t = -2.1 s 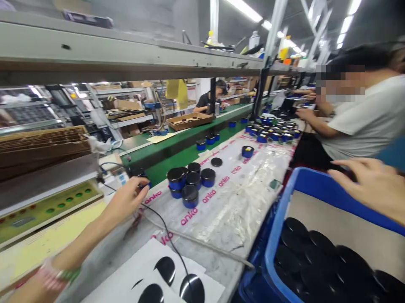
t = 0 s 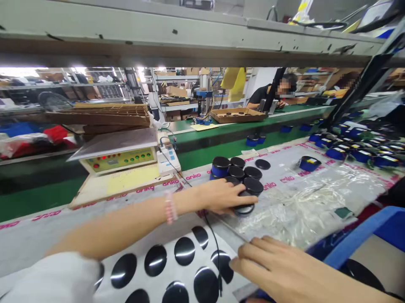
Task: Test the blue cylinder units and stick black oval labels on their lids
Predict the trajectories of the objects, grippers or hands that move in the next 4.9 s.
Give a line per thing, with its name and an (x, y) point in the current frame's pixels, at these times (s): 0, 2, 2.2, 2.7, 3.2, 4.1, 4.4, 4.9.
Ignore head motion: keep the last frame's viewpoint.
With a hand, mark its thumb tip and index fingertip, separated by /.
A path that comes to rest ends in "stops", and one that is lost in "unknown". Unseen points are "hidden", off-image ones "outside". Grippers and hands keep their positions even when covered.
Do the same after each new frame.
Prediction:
blue cylinder unit with black lid: (220, 167) outside outside outside outside (98, 276) (89, 213) (80, 210)
blue cylinder unit with black lid: (231, 182) (231, 182) (231, 182) (231, 182) (231, 182) (231, 182) (231, 182) (227, 203)
black test cable with plug: hidden (189, 217) (189, 216) (192, 207) (183, 204) (197, 201) (200, 204) (181, 210)
left hand: (234, 214)/(254, 200) outside/(73, 291) outside/(61, 290) outside outside (103, 289)/(107, 245) (98, 222)/(89, 201) (221, 207)/(223, 191)

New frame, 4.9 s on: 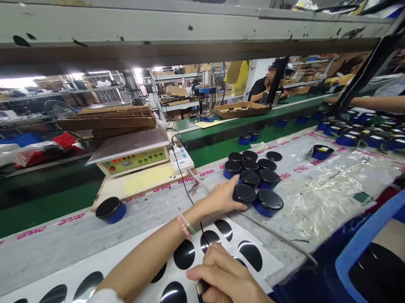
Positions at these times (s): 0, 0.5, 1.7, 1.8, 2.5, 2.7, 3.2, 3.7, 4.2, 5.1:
blue cylinder unit with black lid: (244, 196) (174, 215) (157, 229) (161, 231) (139, 202) (136, 202) (127, 202) stops
blue cylinder unit with black lid: (232, 169) (232, 169) (232, 169) (232, 169) (232, 169) (232, 169) (224, 170) (174, 212) (179, 223) (149, 194)
black test cable with plug: (195, 207) (192, 214) (171, 192) (172, 192) (190, 195) (195, 196) (216, 192) (184, 195) (183, 186) (204, 192)
left hand: (246, 199)/(244, 184) (164, 197)/(186, 203) (147, 251)/(158, 234) (146, 250)/(163, 237) (143, 208)/(145, 190) (158, 187)/(155, 178) (226, 170)/(222, 165) (168, 214)/(177, 197) (185, 241)/(179, 204) (152, 199)/(152, 185)
right hand: (210, 291)/(190, 275) (189, 250)/(181, 249) (172, 239)/(163, 245) (174, 242)/(168, 250) (200, 228)/(195, 228) (210, 230)/(204, 227) (232, 215)/(227, 219) (189, 219)/(188, 228) (198, 228)/(190, 236) (206, 229)/(201, 233)

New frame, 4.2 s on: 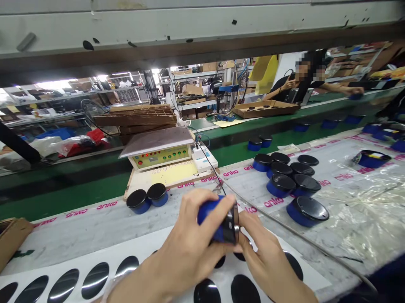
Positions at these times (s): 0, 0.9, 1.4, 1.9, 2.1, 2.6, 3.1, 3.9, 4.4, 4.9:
blue cylinder unit with black lid: (219, 221) (177, 189) stops
blue cylinder unit with black lid: (280, 185) (280, 185) (285, 183) (214, 200) (205, 209) (210, 213) (233, 227) (194, 186) stops
blue cylinder unit with black lid: (308, 210) (308, 210) (308, 210) (308, 210) (308, 210) (308, 210) (308, 210) (308, 210) (263, 192) (222, 213)
black test cable with plug: (221, 183) (240, 192) (241, 213) (236, 187) (226, 189) (225, 191) (218, 183) (248, 204) (290, 212) (236, 195)
left hand: (233, 240)/(229, 202) (182, 194)/(182, 180) (300, 194)/(286, 170) (209, 179)/(229, 189) (197, 188)/(214, 193) (226, 227)/(210, 191) (234, 244)/(240, 233) (249, 193)/(248, 172) (276, 191)/(273, 173) (237, 222)/(228, 193)
right hand: (240, 228)/(233, 235) (246, 230)/(240, 234) (269, 262)/(258, 262) (255, 210)/(249, 212) (237, 213)/(230, 215) (234, 220)/(229, 226) (246, 231)/(246, 243) (259, 250)/(252, 250) (311, 233)/(299, 238) (251, 222)/(259, 243)

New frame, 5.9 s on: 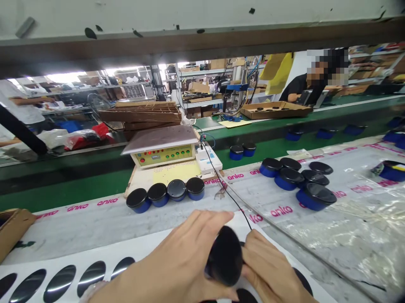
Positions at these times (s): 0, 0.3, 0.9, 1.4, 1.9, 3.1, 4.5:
blue cylinder unit with black lid: (223, 256) (170, 234) (147, 217) stops
blue cylinder unit with black lid: (236, 152) (236, 152) (243, 148) (278, 181) (213, 229) (240, 255) (173, 214)
black test cable with plug: (232, 198) (233, 198) (254, 201) (272, 207) (228, 193) (219, 187) (249, 199)
left hand: (237, 283)/(235, 232) (174, 239)/(175, 213) (250, 154)/(244, 144) (275, 183)/(267, 176) (198, 199)/(218, 189) (259, 286)/(245, 265) (260, 154)/(250, 146)
right hand: (240, 260)/(238, 274) (236, 251)/(229, 255) (269, 249)/(257, 243) (306, 237)/(292, 228) (256, 243)/(245, 239) (253, 247)/(246, 258) (281, 227)/(271, 224)

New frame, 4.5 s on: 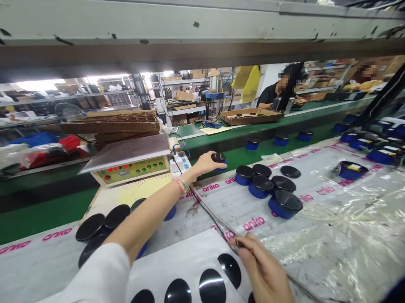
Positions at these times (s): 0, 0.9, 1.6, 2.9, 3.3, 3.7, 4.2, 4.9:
blue cylinder unit with black lid: (219, 162) (191, 257) (194, 277) (155, 232) stops
blue cylinder unit with black lid: (244, 175) (244, 175) (244, 175) (239, 169) (189, 244) (171, 262) (187, 284) (199, 281)
black test cable with plug: (212, 219) (176, 202) (178, 210) (225, 219) (216, 241) (176, 208) (180, 206) (188, 210)
left hand: (229, 165)/(222, 156) outside/(180, 240) outside/(201, 302) (249, 183)/(241, 167) (198, 287)/(197, 223) outside/(162, 225) outside outside
right hand: (242, 252)/(233, 248) (211, 284)/(199, 289) (213, 302)/outside (253, 276)/(238, 264) (231, 279)/(221, 279) (211, 289)/(204, 295) (219, 291)/(202, 284) (228, 300)/outside

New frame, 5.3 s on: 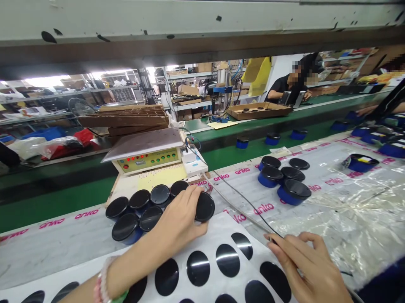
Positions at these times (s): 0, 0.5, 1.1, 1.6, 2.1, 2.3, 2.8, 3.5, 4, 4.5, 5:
blue cylinder unit with black lid: (202, 207) (195, 200) stops
blue cylinder unit with black lid: (270, 176) (275, 176) (217, 227) (207, 234) (228, 250) (227, 249) (222, 261) (201, 179) (199, 183) stops
blue cylinder unit with black lid: (294, 192) (294, 192) (294, 192) (294, 192) (294, 192) (294, 192) (294, 192) (294, 192) (296, 187) (227, 211) (221, 226)
black test cable with plug: (244, 198) (247, 216) (217, 190) (217, 204) (209, 193) (210, 192) (224, 205) (246, 182) (258, 205) (217, 183) (208, 185)
left hand: (201, 221)/(208, 196) (285, 187)/(276, 164) (213, 202)/(232, 211) (226, 253)/(212, 208) (232, 278)/(235, 291) (228, 273)/(232, 285) (229, 281)/(240, 251) (213, 186)/(206, 175) (321, 200)/(294, 173) (223, 189)/(239, 194) (247, 270)/(225, 206)
right hand: (266, 250)/(257, 241) (249, 252)/(249, 261) (256, 244)/(251, 258) (242, 247)/(237, 263) (246, 260)/(231, 254) (242, 264)/(228, 264) (243, 267)/(228, 270) (254, 213)/(247, 209) (260, 236)/(258, 238) (265, 226)/(258, 233) (247, 237)/(240, 245)

